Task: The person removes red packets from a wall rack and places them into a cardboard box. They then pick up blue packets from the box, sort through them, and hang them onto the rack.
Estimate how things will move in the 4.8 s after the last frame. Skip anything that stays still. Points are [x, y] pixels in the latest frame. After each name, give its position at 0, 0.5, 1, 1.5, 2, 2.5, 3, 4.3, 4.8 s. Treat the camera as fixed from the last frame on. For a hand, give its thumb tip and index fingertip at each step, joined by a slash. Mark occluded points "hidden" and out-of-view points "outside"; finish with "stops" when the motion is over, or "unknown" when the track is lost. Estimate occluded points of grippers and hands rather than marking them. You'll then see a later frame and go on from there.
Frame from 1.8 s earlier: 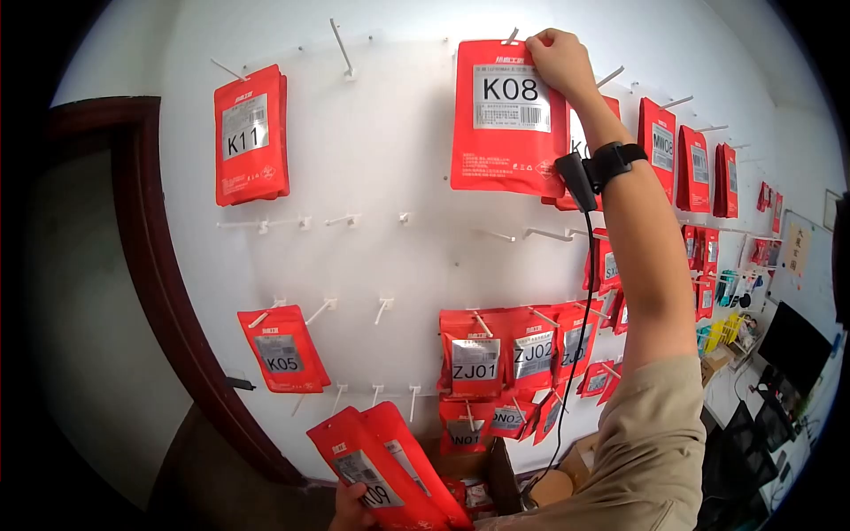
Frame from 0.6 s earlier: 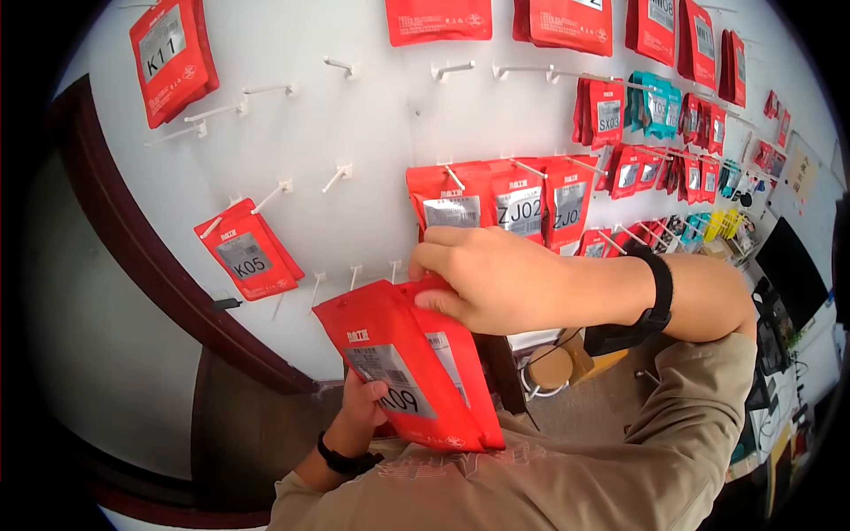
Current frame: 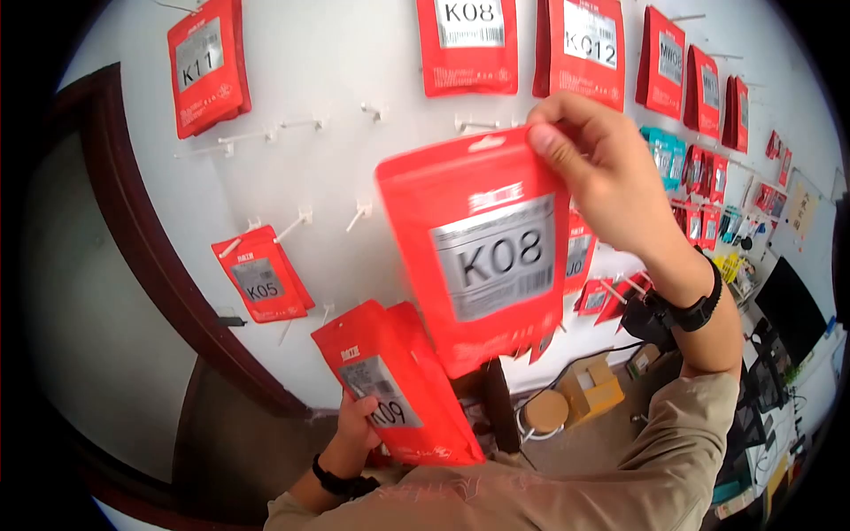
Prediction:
red K08 packet: [481, 250] [492, 5] outside [468, 25] [463, 7] [463, 7] hidden hidden hidden
red K08 packet: hidden hidden hidden hidden hidden [411, 276] [476, 34] [473, 18] [468, 23]
red K09 packet: [385, 388] [385, 390] [373, 397] [372, 399] [368, 375] [388, 368] [369, 369] [333, 388] [342, 399]
left hand: [375, 398]/[377, 360] [375, 398]/[381, 360] [363, 404]/[364, 365] [365, 409]/[360, 369] [363, 393]/[353, 343] [388, 392]/[369, 340] [371, 387]/[350, 341] [332, 404]/[317, 364] [341, 414]/[330, 370]
right hand: [539, 131]/[538, 135] outside outside outside [424, 145]/[429, 103] [431, 243]/[431, 232] outside outside outside

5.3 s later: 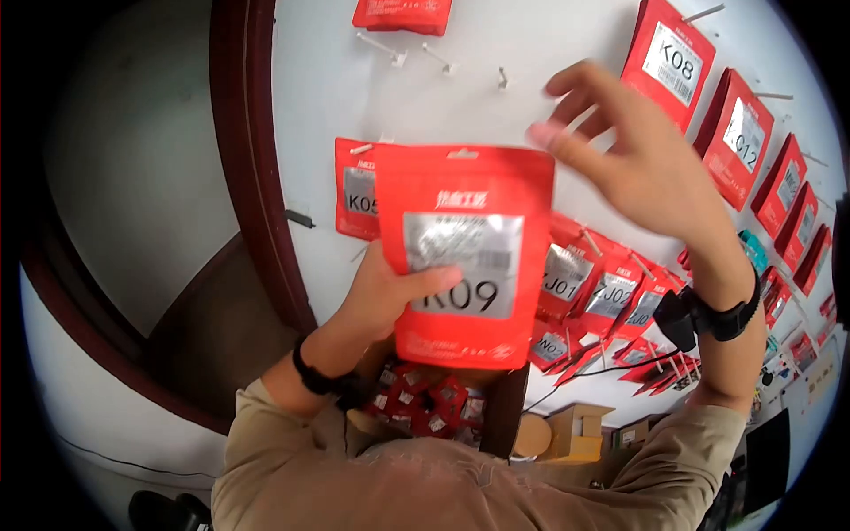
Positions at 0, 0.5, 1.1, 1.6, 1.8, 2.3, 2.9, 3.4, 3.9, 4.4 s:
red K09 packet: [464, 258] [445, 229] outside outside outside outside outside outside stops
red K09 packet: hidden [373, 196] [371, 237] [358, 239] [355, 242] [356, 242] [356, 243] [355, 201] [342, 168] outside
left hand: [456, 273]/[459, 230] [383, 233]/[414, 217] [322, 228]/[342, 217] [312, 229]/[331, 220] [310, 230]/[330, 222] unknown
right hand: [540, 133]/[563, 99] [513, 126]/[514, 121] outside outside outside outside outside [369, 13]/outside [335, 55]/[352, 63] outside

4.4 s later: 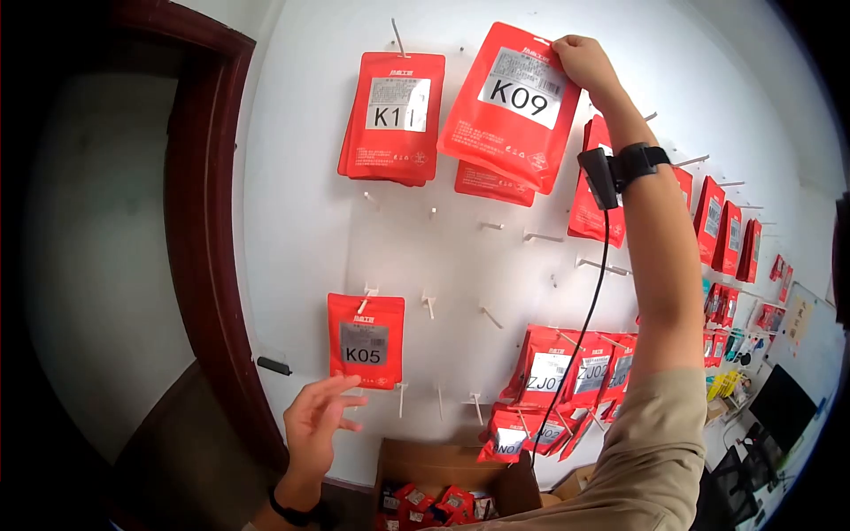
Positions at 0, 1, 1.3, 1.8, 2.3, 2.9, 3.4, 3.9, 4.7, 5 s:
red K09 packet: [513, 106] [493, 136] [556, 165] stops
red K05 packet: [365, 341] [365, 341] [365, 341] [365, 341] [363, 346] [333, 415] [434, 450] [527, 465] [639, 462] [647, 466]
left hand: [337, 399]/[341, 374] [326, 402]/[334, 396] [318, 384]/[320, 374] [345, 342]/[331, 323] [360, 366]/[352, 346] [336, 441]/[325, 413] [418, 467]/[422, 451] unknown
right hand: [556, 41]/[551, 47] [527, 82]/[537, 79] [557, 180]/[565, 157] [392, 355]/[418, 333] [371, 366]/[376, 348] [483, 342]/[480, 310] [680, 221]/[675, 200] unknown

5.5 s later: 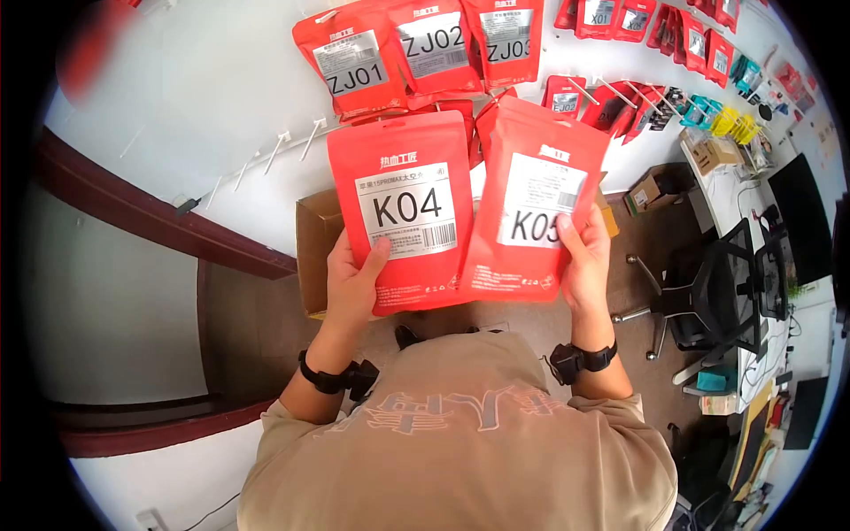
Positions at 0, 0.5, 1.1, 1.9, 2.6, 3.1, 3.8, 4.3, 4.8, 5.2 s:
red K05 packet: [535, 202] [466, 231] [380, 191] [385, 161] [385, 189] [384, 213] [279, 216] [216, 214] hidden hidden
red K04 packet: [404, 212] [472, 185] [556, 157] [538, 165] [479, 205] [497, 210] [314, 204] [222, 206] [192, 214] [191, 211]
left hand: [384, 235]/[386, 213] [458, 262]/[445, 217] [373, 224]/[343, 188] [375, 201]/[366, 183] [415, 248]/[380, 210] [388, 256]/[348, 204] [251, 247]/[215, 199] [182, 239]/[162, 209] [189, 228]/[193, 206] [184, 235]/[186, 201]
right hand: [561, 213]/[563, 193] [491, 241]/[495, 209] [573, 172]/[592, 166] [570, 171]/[579, 136] [508, 203]/[515, 165] [536, 205]/[534, 178] [338, 190]/[342, 167] [228, 193]/[234, 176] [196, 192]/[202, 177] [157, 157]/[166, 160]

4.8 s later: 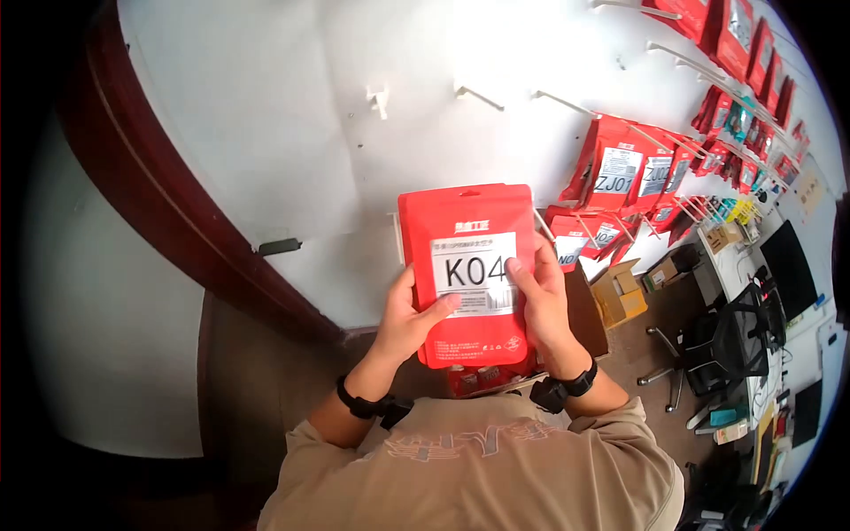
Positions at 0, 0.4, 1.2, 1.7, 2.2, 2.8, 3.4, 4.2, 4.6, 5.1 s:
red K04 packet: [469, 276] [521, 275] [578, 269] [593, 283] [585, 296] [532, 257] [439, 249] [390, 202] [377, 159] [385, 161]
left hand: [453, 295]/[446, 263] [502, 307]/[504, 259] [586, 300]/[584, 248] [600, 311]/[599, 260] [585, 318]/[586, 273] [546, 297]/[525, 222] [415, 273]/[388, 210] [358, 204]/[346, 187] [361, 166]/[349, 157] [398, 319]/[393, 313]
right hand: [521, 252]/[519, 233] [597, 196]/[583, 204] unknown

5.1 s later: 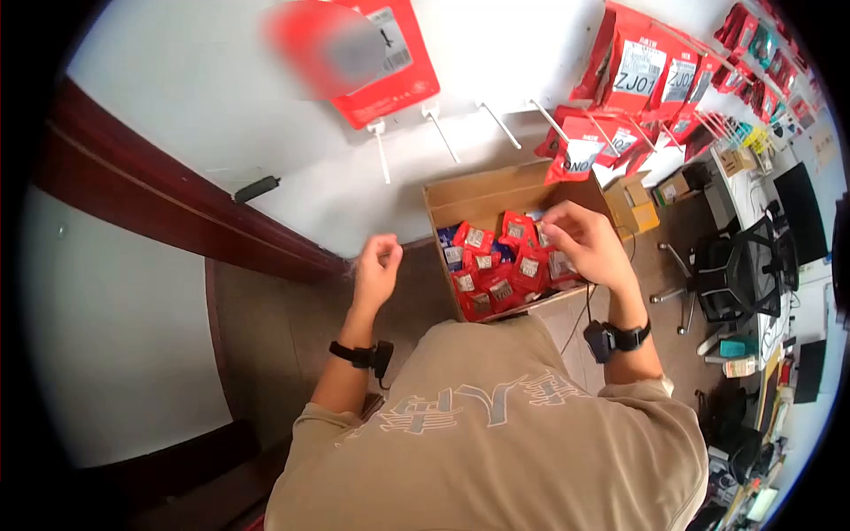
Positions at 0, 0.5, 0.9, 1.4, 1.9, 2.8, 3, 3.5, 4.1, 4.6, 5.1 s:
small red packet with silver label: hidden hidden hidden hidden hidden [599, 225] [598, 212] [599, 199] stops
left hand: [397, 244]/[391, 238] [488, 274]/[485, 266] [533, 268]/[530, 254] [514, 287]/[509, 271] [509, 277]/[499, 263] [524, 263]/[527, 249] [513, 232]/[510, 232] [505, 279]/[505, 271] [481, 286]/[474, 265] [505, 287]/[506, 281] [506, 283]/[508, 261]
right hand: [550, 223]/[551, 218] [653, 261]/[658, 255] [753, 316]/[756, 315] [624, 292]/[626, 297] [632, 316]/[638, 328] [628, 281]/[627, 284] [625, 272]/[624, 274] stops

